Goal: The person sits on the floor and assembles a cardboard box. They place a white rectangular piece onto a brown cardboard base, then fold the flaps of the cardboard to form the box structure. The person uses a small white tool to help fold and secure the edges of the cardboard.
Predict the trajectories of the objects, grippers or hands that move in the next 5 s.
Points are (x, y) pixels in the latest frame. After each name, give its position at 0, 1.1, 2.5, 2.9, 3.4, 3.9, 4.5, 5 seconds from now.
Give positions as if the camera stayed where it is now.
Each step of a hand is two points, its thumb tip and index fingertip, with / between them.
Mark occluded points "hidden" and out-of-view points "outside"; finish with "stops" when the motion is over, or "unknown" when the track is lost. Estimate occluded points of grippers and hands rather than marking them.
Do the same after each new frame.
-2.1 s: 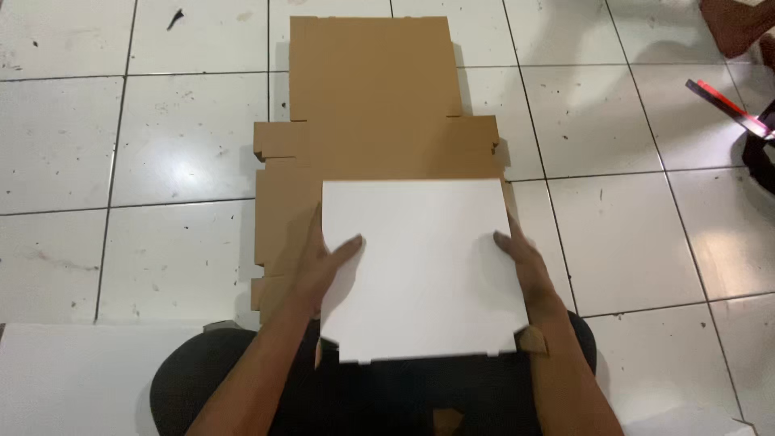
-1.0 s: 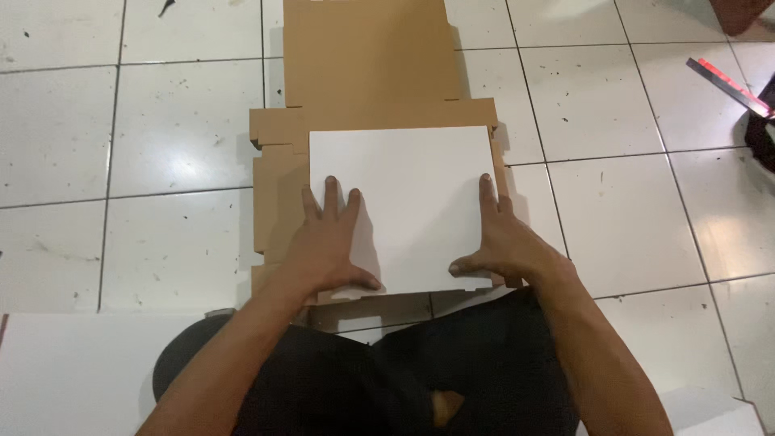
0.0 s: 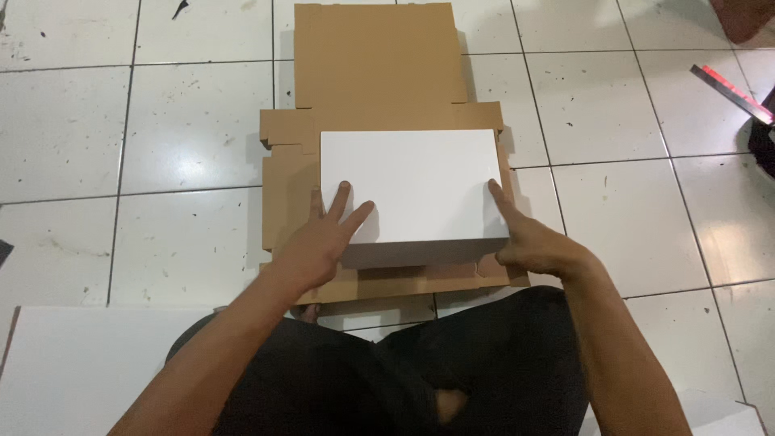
left hand: (327, 255)/(369, 204) (315, 252)/(361, 209) (324, 275)/(353, 235) (347, 293)/(350, 244) (333, 278)/(345, 244) (340, 279)/(348, 248) (342, 280)/(359, 251) (345, 238)/(348, 234)
right hand: (502, 261)/(494, 187) (496, 268)/(470, 202) (509, 260)/(497, 217) stops

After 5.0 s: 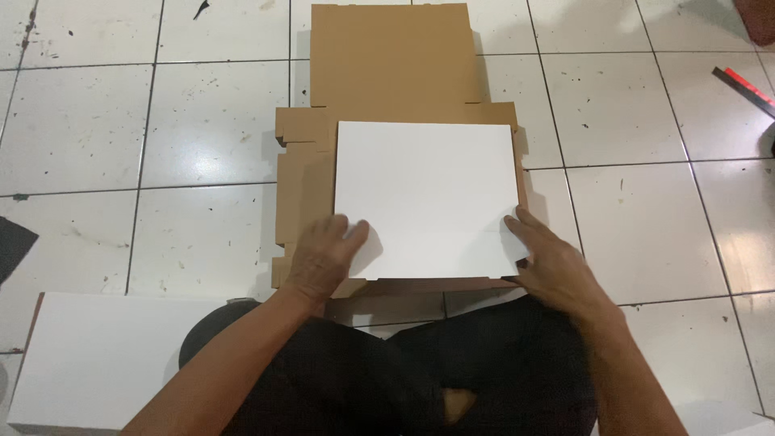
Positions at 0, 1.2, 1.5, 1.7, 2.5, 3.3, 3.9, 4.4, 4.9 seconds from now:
white cardboard box: (427, 200) (428, 186) (428, 191) (425, 184) (426, 180) (423, 165) (423, 163) (420, 221) (418, 221)
left hand: (356, 234)/(360, 230) (348, 244)/(368, 210) (350, 235)/(367, 212) (352, 227)/(365, 208) (339, 228)/(349, 190) (349, 240)/(364, 190) (339, 224)/(360, 192) (343, 291)/(349, 257) (379, 267)/(403, 233)
right hand: (499, 268)/(508, 222) (521, 223)/(535, 214) (516, 214)/(517, 187) (519, 207)/(518, 193) (491, 230)/(517, 177) (482, 211)/(509, 184) (491, 214)/(512, 186) (496, 279)/(514, 248) (444, 289)/(467, 231)

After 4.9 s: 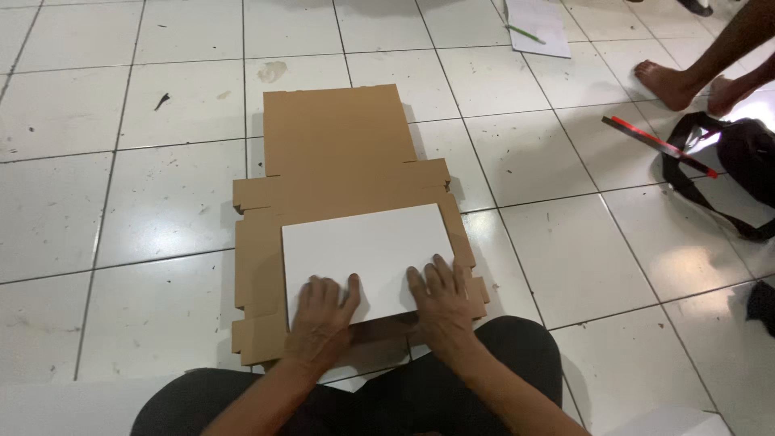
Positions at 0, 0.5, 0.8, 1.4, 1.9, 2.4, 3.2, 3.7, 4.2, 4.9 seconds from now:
white cardboard box: (368, 266) (370, 269) (370, 271) (369, 261) (367, 264) (364, 274) (336, 276) (321, 288) (239, 262) outside
left hand: (336, 314)/(353, 278) (350, 319)/(360, 291) (334, 309)/(359, 290) (318, 341)/(328, 280) (313, 323)/(325, 281) (315, 324)/(282, 284) (282, 288)/(253, 279) (318, 302)/(275, 293) (181, 321)/(145, 305) outside
right hand: (402, 329)/(412, 270) (428, 310)/(411, 276) (439, 298)/(426, 273) (439, 298)/(458, 262) (446, 283)/(454, 281) (427, 310)/(444, 277) (413, 337)/(401, 318) (378, 357)/(382, 323) (395, 349)/(389, 326) (369, 358)/(371, 344)

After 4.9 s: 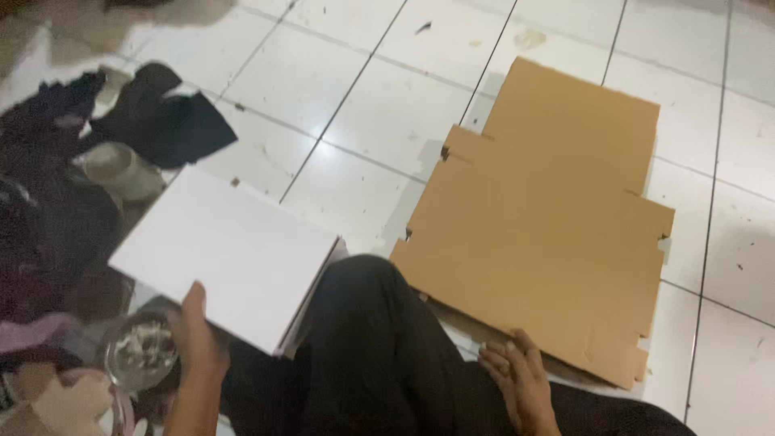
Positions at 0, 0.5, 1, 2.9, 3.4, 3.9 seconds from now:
white cardboard box: (228, 257) (233, 248) (239, 255) (217, 253) (228, 243) (240, 232)
left hand: (196, 285)/(188, 284) (199, 273)/(189, 260) (203, 296)/(215, 283) unknown
right hand: (512, 341)/(512, 330) (507, 340)/(512, 326) (499, 334)/(506, 317) (307, 237)/(331, 232) (366, 197)/(367, 192) (528, 350)/(542, 297)

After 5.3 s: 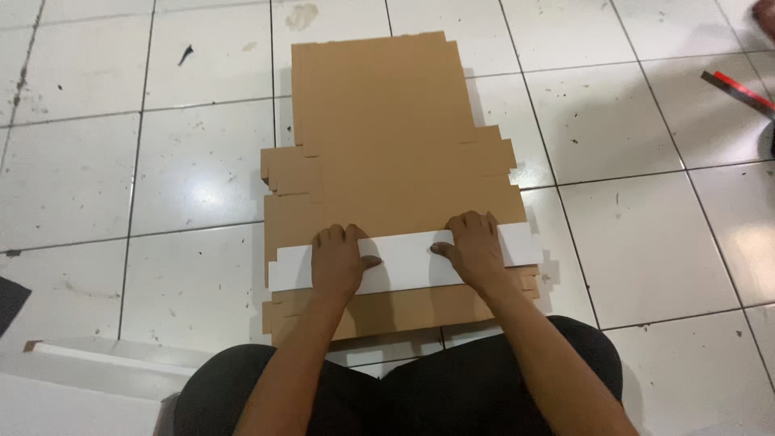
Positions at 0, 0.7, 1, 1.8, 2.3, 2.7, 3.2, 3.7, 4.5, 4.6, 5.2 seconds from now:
left hand: (376, 260)/(355, 235) (357, 332)/(363, 321) (354, 366)/(350, 323) (277, 287)/(224, 295) (319, 310)/(308, 276) (340, 292)/(327, 278) (314, 268)/(266, 251) (298, 266)/(258, 244) (358, 280)/(337, 241) (364, 273)/(339, 241) (339, 289)/(320, 246)
right hand: (435, 245)/(449, 230) (528, 288)/(584, 280) (535, 305)/(564, 284) (518, 290)/(529, 283) (475, 295)/(474, 266) (471, 296)/(491, 264) (522, 245)/(527, 246) (519, 274)/(531, 242) (472, 259)/(473, 228) (493, 250)/(493, 244) (514, 254)/(496, 270)

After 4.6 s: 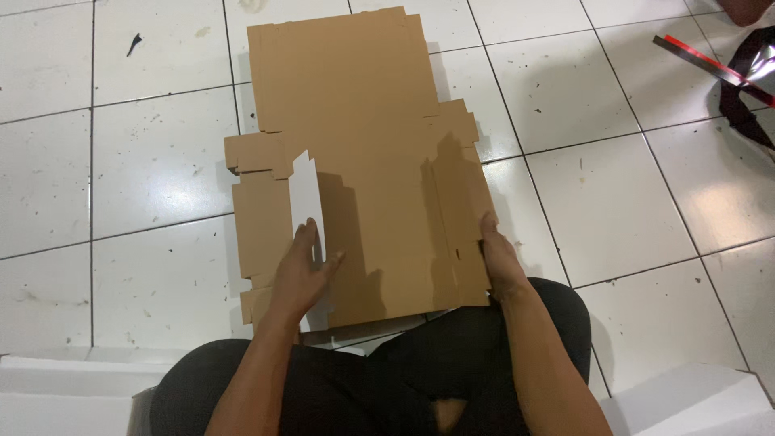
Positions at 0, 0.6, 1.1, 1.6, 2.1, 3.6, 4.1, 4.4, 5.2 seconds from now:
brown die-cut cardboard sheet: (356, 161) (357, 164) (362, 165) (361, 167) (359, 162) (361, 173) stops
left hand: (339, 251)/(311, 222) (315, 268)/(292, 228) (295, 283)/(244, 253) (337, 341)/(361, 283) (345, 271)/(340, 264) (431, 280)/(437, 250) (432, 282)/(438, 255) (432, 282)/(446, 261) (453, 277)/(443, 266)
right hand: (459, 211)/(462, 210) (483, 220)/(469, 238) (488, 233)/(489, 230) (485, 235)/(495, 239) (493, 247)/(491, 238) (487, 279)/(471, 260) (476, 294)/(458, 279) (464, 280)/(461, 268) (469, 268)/(468, 264)

